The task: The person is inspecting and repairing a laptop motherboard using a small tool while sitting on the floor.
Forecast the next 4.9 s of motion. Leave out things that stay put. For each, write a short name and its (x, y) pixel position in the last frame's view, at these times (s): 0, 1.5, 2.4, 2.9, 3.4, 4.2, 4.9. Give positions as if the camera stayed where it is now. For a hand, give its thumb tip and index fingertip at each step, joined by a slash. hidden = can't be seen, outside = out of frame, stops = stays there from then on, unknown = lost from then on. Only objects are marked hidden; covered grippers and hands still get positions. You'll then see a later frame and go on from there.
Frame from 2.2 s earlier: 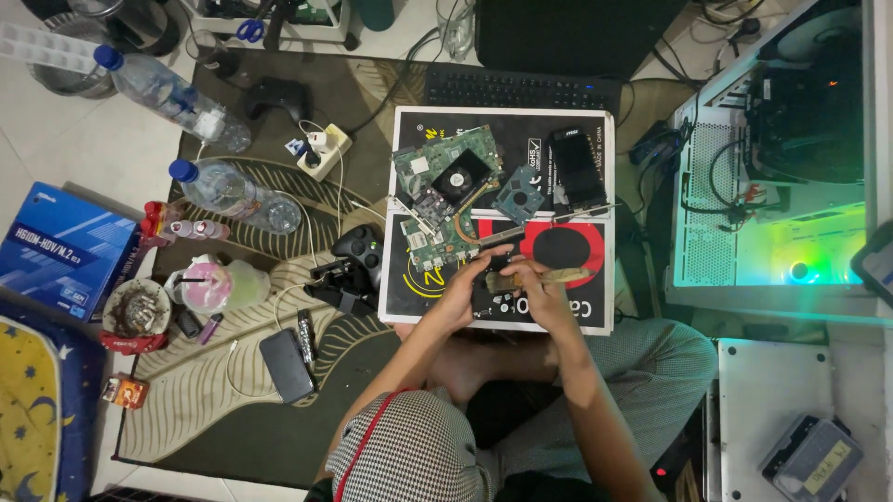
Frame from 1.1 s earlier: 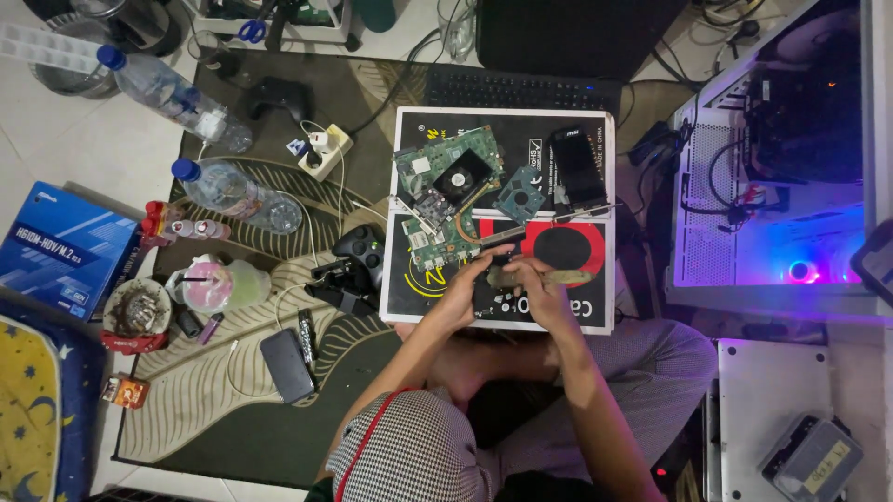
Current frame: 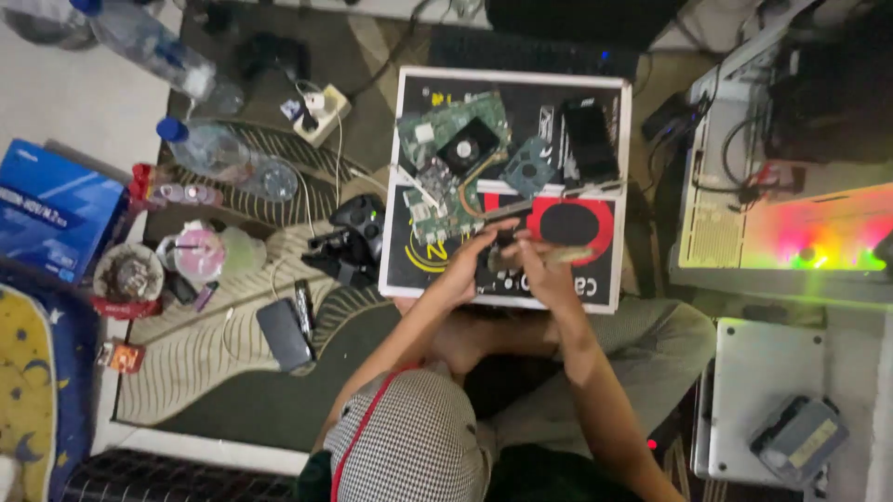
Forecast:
wooden-handled paintbrush: (543, 255) (515, 275) (539, 277) (545, 268) stops
left hand: (495, 228)/(510, 219) (495, 231)/(512, 222) (505, 250)/(511, 234) (506, 261)/(509, 237) stops
right hand: (516, 244)/(508, 248) (481, 259)/(486, 270) (515, 255)/(500, 267) (724, 400)/(735, 397) (631, 441)/(672, 428) (642, 421)/(675, 417) (638, 422)/(672, 417)

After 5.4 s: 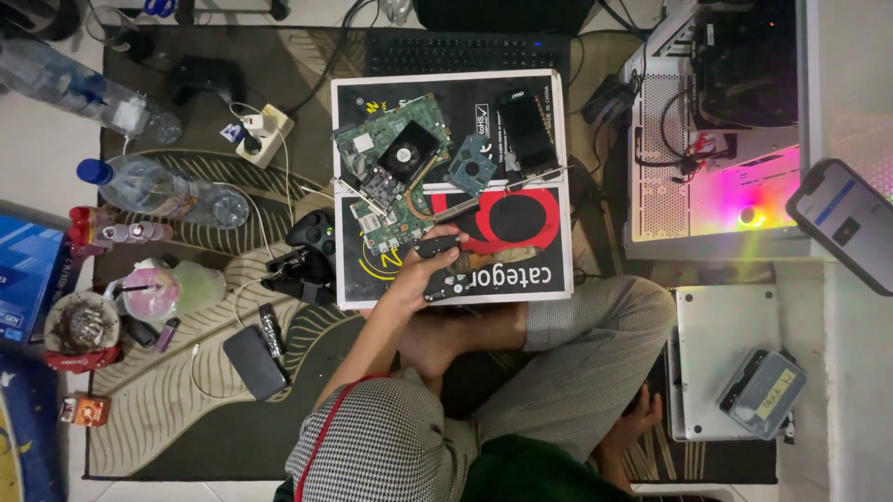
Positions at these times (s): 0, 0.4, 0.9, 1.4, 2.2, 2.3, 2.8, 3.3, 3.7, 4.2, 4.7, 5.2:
wooden-handled paintbrush: (493, 258) (493, 258) (493, 258) (493, 258) (493, 258) (493, 258) (493, 258) (493, 258) (493, 258) (489, 248) (481, 240) (482, 243)
left hand: (455, 256)/(455, 231) (456, 257)/(456, 231) (455, 256)/(456, 230) (456, 257)/(457, 231) (456, 256)/(456, 231) (456, 256)/(456, 230) (455, 257)/(456, 232) (455, 256)/(456, 230) (454, 255)/(453, 229) (454, 245)/(447, 225) (434, 227)/(447, 212) (397, 222)/(425, 218)
right hand: (609, 394)/(645, 386) (607, 393)/(643, 385) (605, 394)/(640, 383) (606, 394)/(642, 384) (607, 393)/(640, 383) (604, 393)/(640, 383) (608, 393)/(642, 383) (610, 392)/(640, 382) (630, 360)/(662, 351) (465, 231)/(454, 227) (469, 233)/(454, 239) (467, 236)/(456, 236)

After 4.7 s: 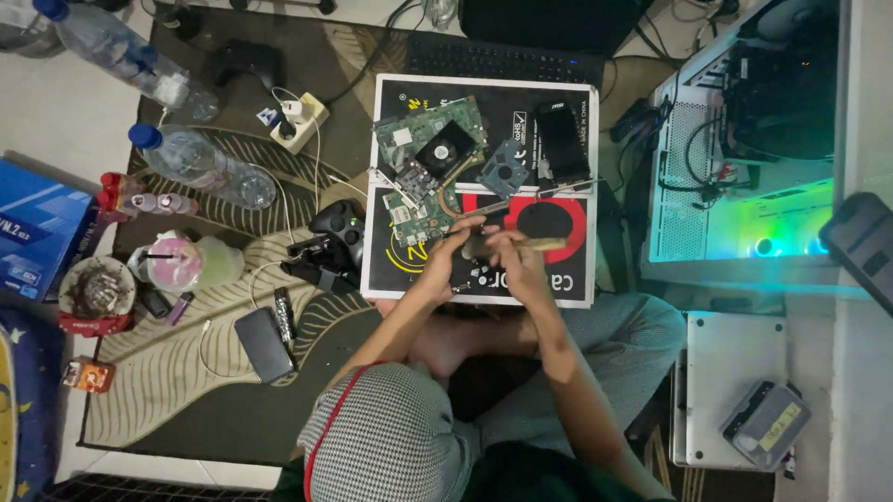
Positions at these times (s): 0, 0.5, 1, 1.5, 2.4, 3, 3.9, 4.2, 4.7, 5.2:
left hand: (468, 229)/(482, 216) (431, 221)/(457, 221) (460, 211)/(490, 227) (461, 205)/(494, 216) (455, 218)/(480, 221) stops

